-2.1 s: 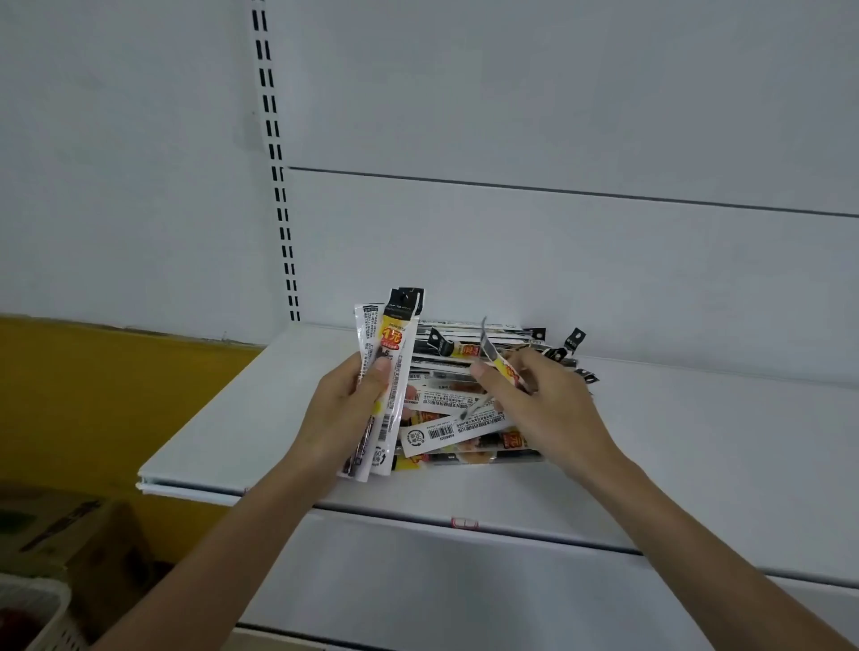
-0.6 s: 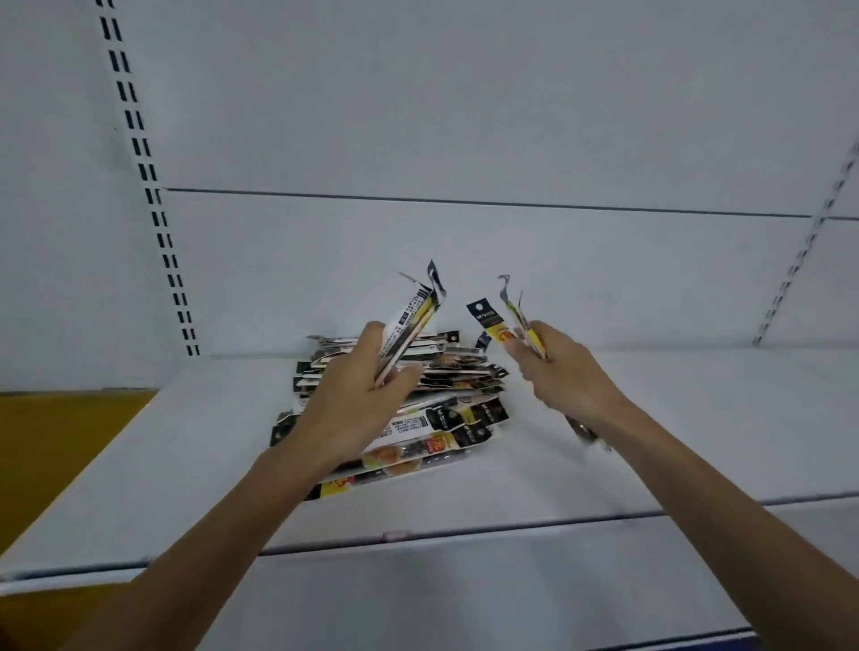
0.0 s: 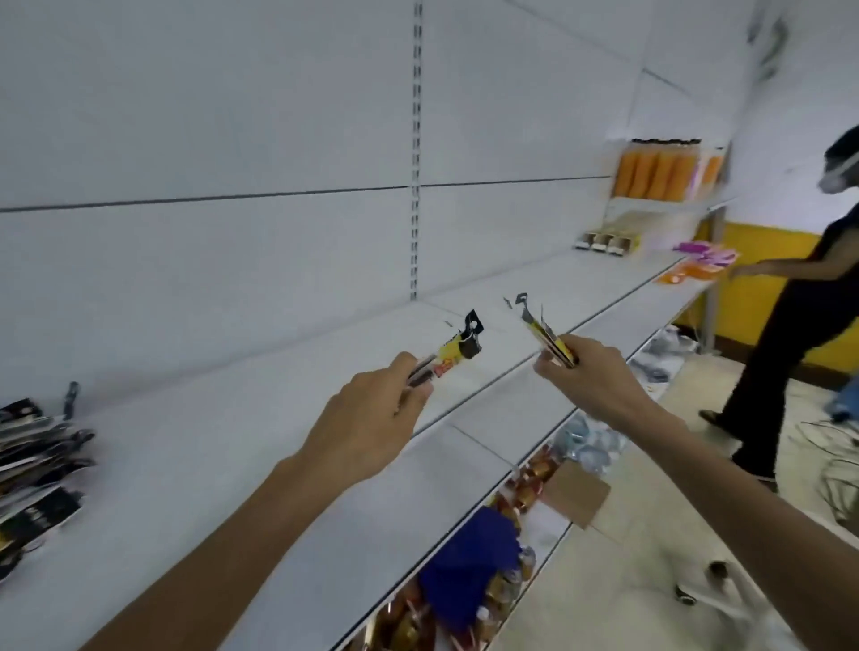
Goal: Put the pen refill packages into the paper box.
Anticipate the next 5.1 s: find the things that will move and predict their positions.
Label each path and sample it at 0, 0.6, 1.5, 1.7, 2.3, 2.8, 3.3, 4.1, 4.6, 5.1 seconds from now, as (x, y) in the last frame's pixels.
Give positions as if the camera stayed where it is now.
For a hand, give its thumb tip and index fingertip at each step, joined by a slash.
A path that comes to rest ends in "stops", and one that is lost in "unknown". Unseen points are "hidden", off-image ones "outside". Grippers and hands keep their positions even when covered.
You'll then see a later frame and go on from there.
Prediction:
bunch of pen refill packages: (432, 366) (667, 319) (671, 230) (657, 221) (612, 225) (622, 217) (635, 192) (643, 187) stops
bunch of pen refill packages: (564, 353) (770, 324) (740, 243) (712, 224) (631, 235) (647, 203) (657, 201) (659, 162) hidden hidden
yellow and white M&G paper box: (621, 244) (621, 244) (621, 244) (621, 244) (618, 251) (634, 228) (638, 224) stops
left hand: (431, 378)/(419, 388) (670, 325)/(659, 331) (676, 231)/(670, 237) (660, 223)/(659, 227) (616, 234)/(615, 234) (630, 217)/(624, 222) (641, 191)/(639, 189) (647, 189)/(650, 194) (645, 188)/(643, 192) (645, 191)/(643, 197)
right hand: (539, 357)/(551, 372) (750, 324)/(758, 338) (726, 240)/(731, 248) (701, 223)/(705, 233) (633, 245)/(620, 235) (650, 220)/(639, 209) (658, 211)/(639, 207) (644, 170)/(643, 175) (647, 178)/(631, 176) (651, 182)/(644, 180)

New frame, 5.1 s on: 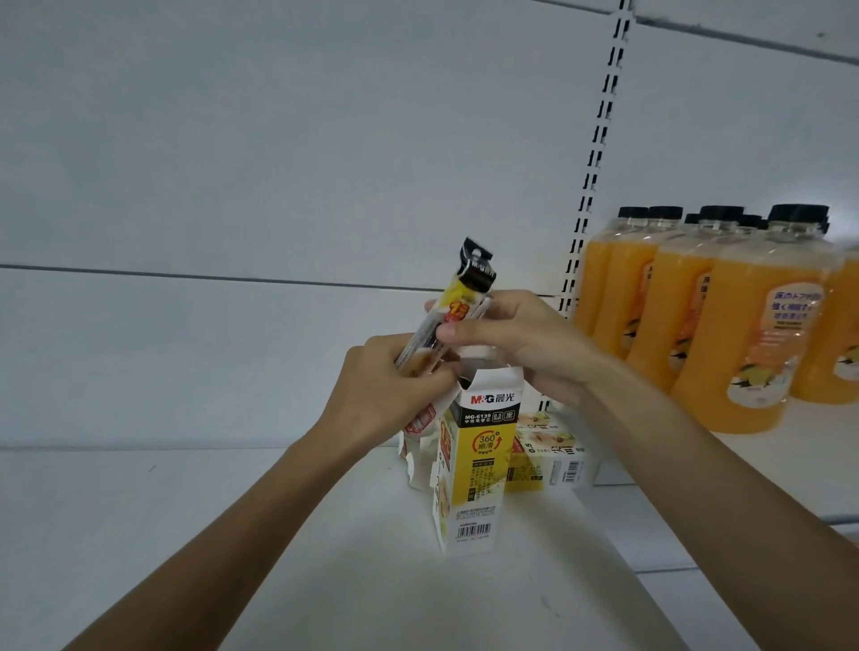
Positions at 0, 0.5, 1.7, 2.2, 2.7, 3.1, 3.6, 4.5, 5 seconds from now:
bunch of pen refill packages: (432, 336) (529, 270) hidden hidden hidden hidden hidden hidden hidden
yellow and white M&G paper box: (474, 459) (473, 460) (411, 453) (400, 440) outside hidden hidden hidden hidden
yellow and white M&G paper box: (526, 467) (526, 467) (510, 465) (506, 491) (155, 539) hidden hidden hidden outside
left hand: (454, 359)/(442, 378) (454, 362)/(459, 358) (426, 467)/(400, 379) (409, 445)/(384, 378) outside unknown
right hand: (436, 337)/(426, 325) (525, 250)/(526, 242) (501, 485)/(492, 430) (466, 483)/(490, 443) (134, 522)/(116, 437) outside unknown

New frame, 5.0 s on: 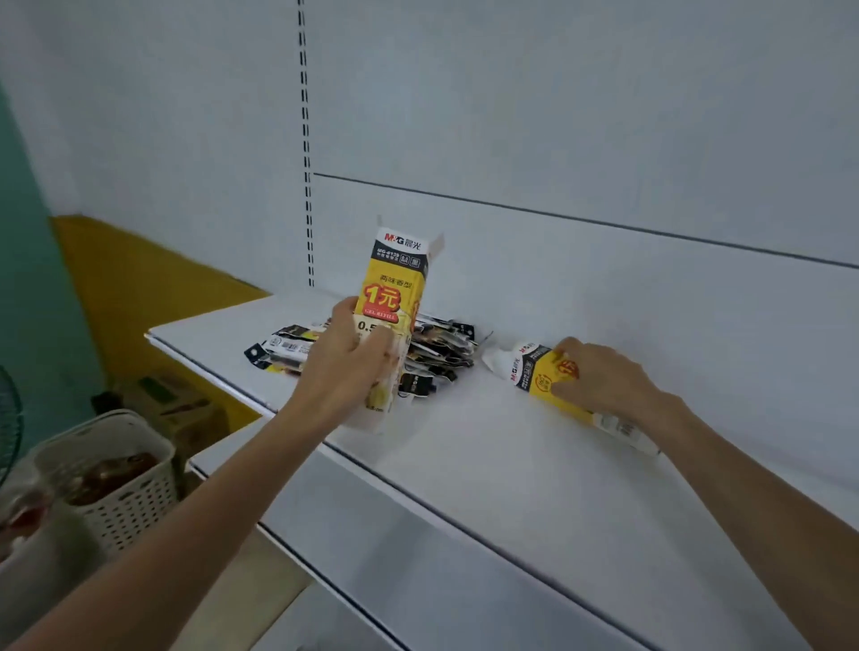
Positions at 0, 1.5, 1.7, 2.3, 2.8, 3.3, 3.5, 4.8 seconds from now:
yellow and white M&G paper box: (384, 319) (257, 267) (259, 269) (250, 263) (234, 257) (252, 264) (243, 263) (264, 262)
yellow and white M&G paper box: (574, 389) (399, 310) stops
few pen refill packages: hidden hidden hidden (342, 336) (378, 265) (325, 101) (259, 148) hidden
left hand: (383, 324)/(377, 295) (271, 271)/(271, 233) (271, 283)/(267, 249) (264, 280)/(255, 248) (253, 284)/(221, 203) (245, 298)/(251, 232) (252, 284)/(242, 216) (260, 280)/(265, 220)
right hand: (553, 381)/(555, 347) (353, 317)/(352, 281) (373, 298)/(346, 291) (327, 341)/(337, 339) (371, 240)/(368, 255) (325, 76)/(293, 108) (234, 161)/(230, 169) (271, 222)/(262, 208)

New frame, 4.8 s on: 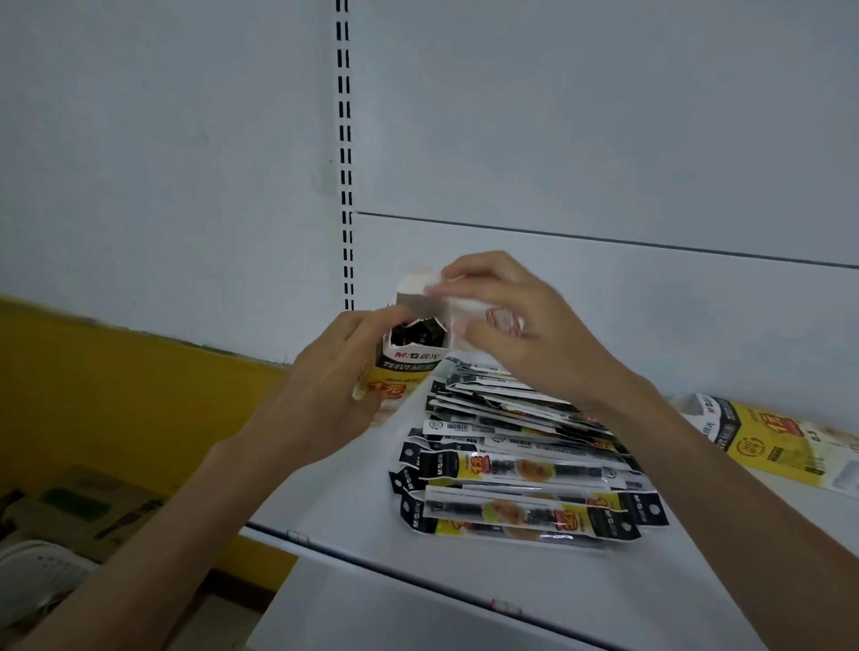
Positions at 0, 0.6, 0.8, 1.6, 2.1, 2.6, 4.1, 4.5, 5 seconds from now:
yellow and white M&G paper box: (401, 368) (380, 361) (376, 358) (385, 363) (400, 369) (397, 373) (380, 376) (389, 374) (370, 366)
few pen refill packages: (532, 470) (527, 457) (531, 457) (544, 333) (591, 114) (422, 265) (409, 359) (415, 352) hidden
left hand: (380, 389)/(412, 308) (384, 379)/(383, 296) (377, 373)/(372, 294) (370, 381)/(390, 322) (377, 386)/(410, 337) (389, 386)/(410, 319) (378, 408)/(390, 329) (386, 408)/(401, 327) (372, 389)/(374, 305)
right hand: (452, 318)/(420, 295) (493, 463)/(483, 438) (500, 460)/(496, 447) (537, 338)/(529, 328) (580, 115)/(589, 99) (414, 281)/(415, 258) (452, 363)/(389, 359) (418, 359)/(439, 346) (495, 482)/(504, 465)

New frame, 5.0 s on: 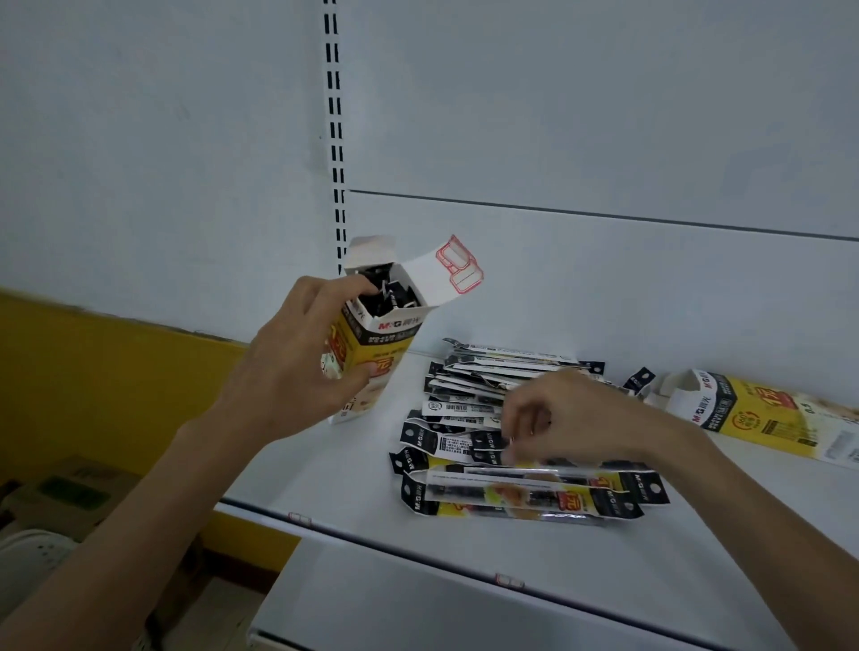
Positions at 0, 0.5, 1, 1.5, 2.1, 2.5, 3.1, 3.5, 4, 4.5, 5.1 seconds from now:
yellow and white M&G paper box: (368, 346) (372, 346) (381, 349) (393, 351) (388, 354) (385, 353) (382, 353) (394, 345) (377, 342) (377, 340) (366, 347)
few pen refill packages: (550, 454) (553, 454) (564, 445) (553, 409) (593, 185) (570, 209) (443, 267) (466, 282) (414, 256) hidden hidden
few pen refill packages: hidden hidden hidden hidden hidden hidden hidden hidden (487, 454) (480, 448) (474, 370)
left hand: (370, 371)/(371, 283) (377, 364)/(373, 281) (387, 369)/(387, 286) (400, 373)/(401, 286) (407, 391)/(413, 296) (408, 389)/(412, 297) (418, 388)/(403, 260) (420, 377)/(404, 299) (394, 348)/(374, 279) (391, 352)/(369, 278) (376, 362)/(361, 251)
right hand: (497, 460)/(504, 443) (529, 463)/(513, 455) (518, 436)/(501, 429) (530, 381)/(523, 384) (582, 133)/(550, 181) (518, 195)/(500, 218) (406, 285)/(406, 262) (433, 306)/(439, 267) (520, 260)/(521, 242) (462, 452)/(423, 421) (466, 356)/(464, 340)

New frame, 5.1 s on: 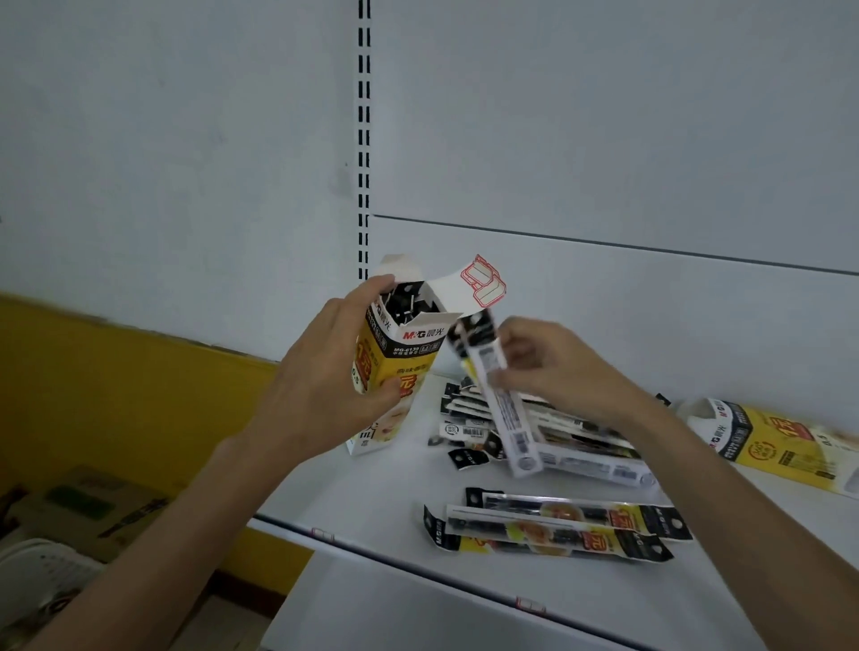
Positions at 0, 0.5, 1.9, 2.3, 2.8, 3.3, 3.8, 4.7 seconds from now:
yellow and white M&G paper box: (393, 368) (396, 367) (425, 372) (427, 374) (434, 377) (447, 369) stops
few pen refill packages: (499, 393) (589, 265) (467, 306) (453, 309) hidden hidden hidden hidden
pen refill package: hidden hidden hidden hidden hidden (559, 434) (535, 444) (646, 392)
left hand: (401, 382)/(392, 277) (402, 377)/(416, 299) (442, 389)/(444, 285) (444, 388)/(446, 283) (449, 384)/(461, 298) (464, 383)/(483, 300) (456, 378)/(462, 296) (473, 392)/(464, 302)
right hand: (487, 379)/(486, 364) (578, 277)/(576, 258) (456, 309)/(456, 308) (454, 301)/(449, 301) (473, 287)/(465, 272) (556, 451)/(551, 424) (571, 424)/(543, 427) (603, 357)/(587, 360)

